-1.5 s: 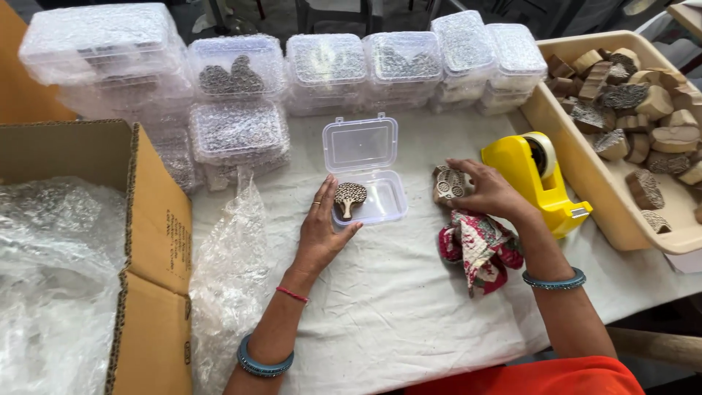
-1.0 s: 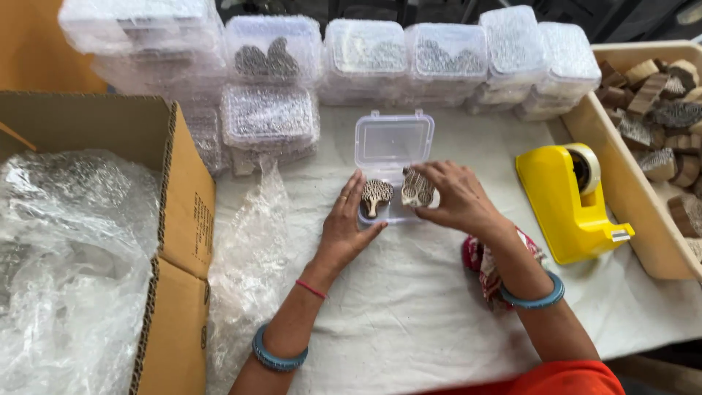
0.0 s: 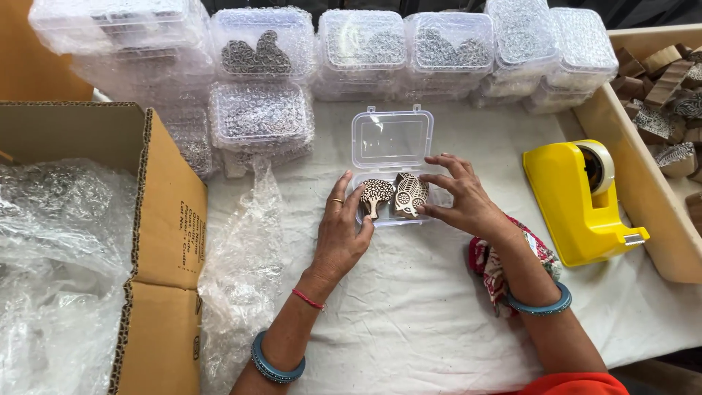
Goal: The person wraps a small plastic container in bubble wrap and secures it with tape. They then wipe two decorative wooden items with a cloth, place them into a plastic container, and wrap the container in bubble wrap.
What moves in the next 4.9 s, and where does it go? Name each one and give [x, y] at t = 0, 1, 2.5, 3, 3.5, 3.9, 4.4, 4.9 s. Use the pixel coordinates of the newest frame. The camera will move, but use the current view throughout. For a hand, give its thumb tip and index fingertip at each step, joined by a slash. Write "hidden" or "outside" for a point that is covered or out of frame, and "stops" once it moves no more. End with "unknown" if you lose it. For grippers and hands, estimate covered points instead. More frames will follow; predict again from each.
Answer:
clear plastic container with hinged lid: [393, 177] [395, 178] [393, 195] [392, 194] [390, 195] [392, 195] stops
red floral cloth: [499, 263] [499, 263] [499, 263] [499, 263] [499, 263] [499, 263] [475, 231] [462, 179]
left hand: [367, 218]/[361, 185] [386, 228]/[347, 167] [377, 232]/[361, 181] [377, 234]/[361, 183] [373, 230]/[360, 185] [384, 238]/[355, 163] [383, 239]/[358, 159] [382, 234]/[348, 156]
right hand: [419, 213]/[419, 180] [435, 169]/[446, 134] [414, 226]/[413, 175] [412, 229]/[412, 174] [411, 226]/[412, 176] [443, 230]/[451, 179] [469, 232]/[471, 197] [458, 173]/[451, 152]

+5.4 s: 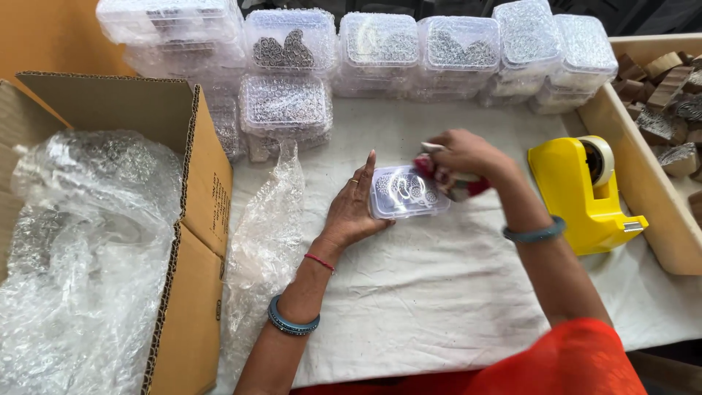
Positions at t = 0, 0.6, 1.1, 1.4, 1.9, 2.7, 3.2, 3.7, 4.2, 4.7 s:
clear plastic container with hinged lid: [408, 192] [408, 189] [404, 191] [402, 189] [402, 189] [423, 191] stops
red floral cloth: [450, 176] [567, 241] stops
sheet of bubble wrap: [263, 252] [263, 252] [263, 252] [263, 252] [298, 201] [436, 190] [469, 277] [421, 217] [438, 224] [418, 204]
left hand: [393, 226]/[370, 152] [392, 230]/[404, 189] [541, 378]/[575, 361] [368, 213]/[356, 184] [308, 209]/[272, 164] [374, 185]/[359, 149] [431, 250]/[431, 212] [363, 151]/[355, 146] [346, 150]/[342, 149] [339, 150]/[332, 154]
right hand: [436, 159]/[423, 149] [422, 226]/[422, 168] [409, 223]/[413, 169] [409, 219]/[413, 167] [408, 221]/[412, 167] [477, 178]/[478, 166] [490, 155]/[487, 156] [492, 170]/[490, 167] [508, 158]/[504, 153] [499, 165]/[510, 147]

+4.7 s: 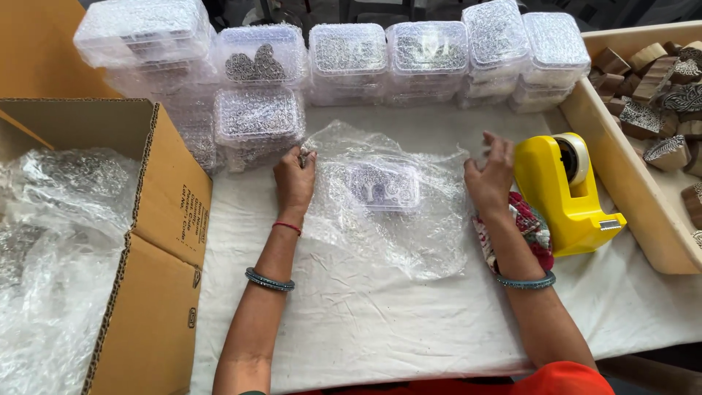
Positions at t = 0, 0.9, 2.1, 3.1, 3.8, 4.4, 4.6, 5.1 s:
clear plastic container with hinged lid: [384, 187] [389, 185] [391, 170] [400, 181] [381, 183] stops
left hand: [314, 153]/[307, 157] [375, 173]/[384, 148] [335, 135]/[349, 147] [413, 204]/[407, 165] [370, 205]/[371, 190] [385, 188]/[380, 191] [386, 184]/[381, 190] [389, 209]/[367, 201]
right hand: [472, 156]/[481, 138] [384, 211]/[387, 155] [444, 144]/[418, 161] [460, 171]/[445, 158] [396, 199]/[391, 165] [399, 265]/[384, 221] [413, 243]/[405, 221] [407, 159]/[408, 156]

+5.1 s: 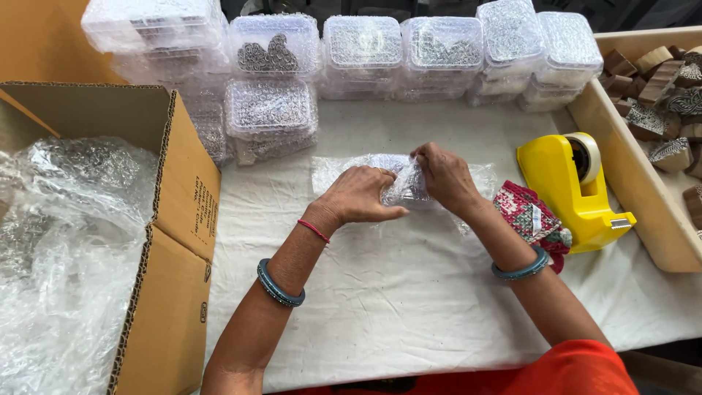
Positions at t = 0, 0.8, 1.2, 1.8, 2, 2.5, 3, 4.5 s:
clear plastic container with hinged lid: [395, 179] [394, 178] [402, 178] [407, 184] [408, 185] [403, 183] [411, 186] [405, 183]
left hand: [400, 206]/[376, 198] [428, 228]/[431, 198] [412, 195]/[401, 162] [398, 178]/[389, 168] [392, 170]/[388, 167] [412, 205]/[412, 179] [405, 196]/[403, 171] [404, 197]/[392, 161]
right hand: [418, 156]/[420, 153] [408, 155]/[414, 155] [410, 156]/[416, 151] [425, 171]/[430, 171] [428, 168]/[431, 170] [426, 171]/[421, 165] [451, 187]/[446, 163] [408, 200]/[432, 162]

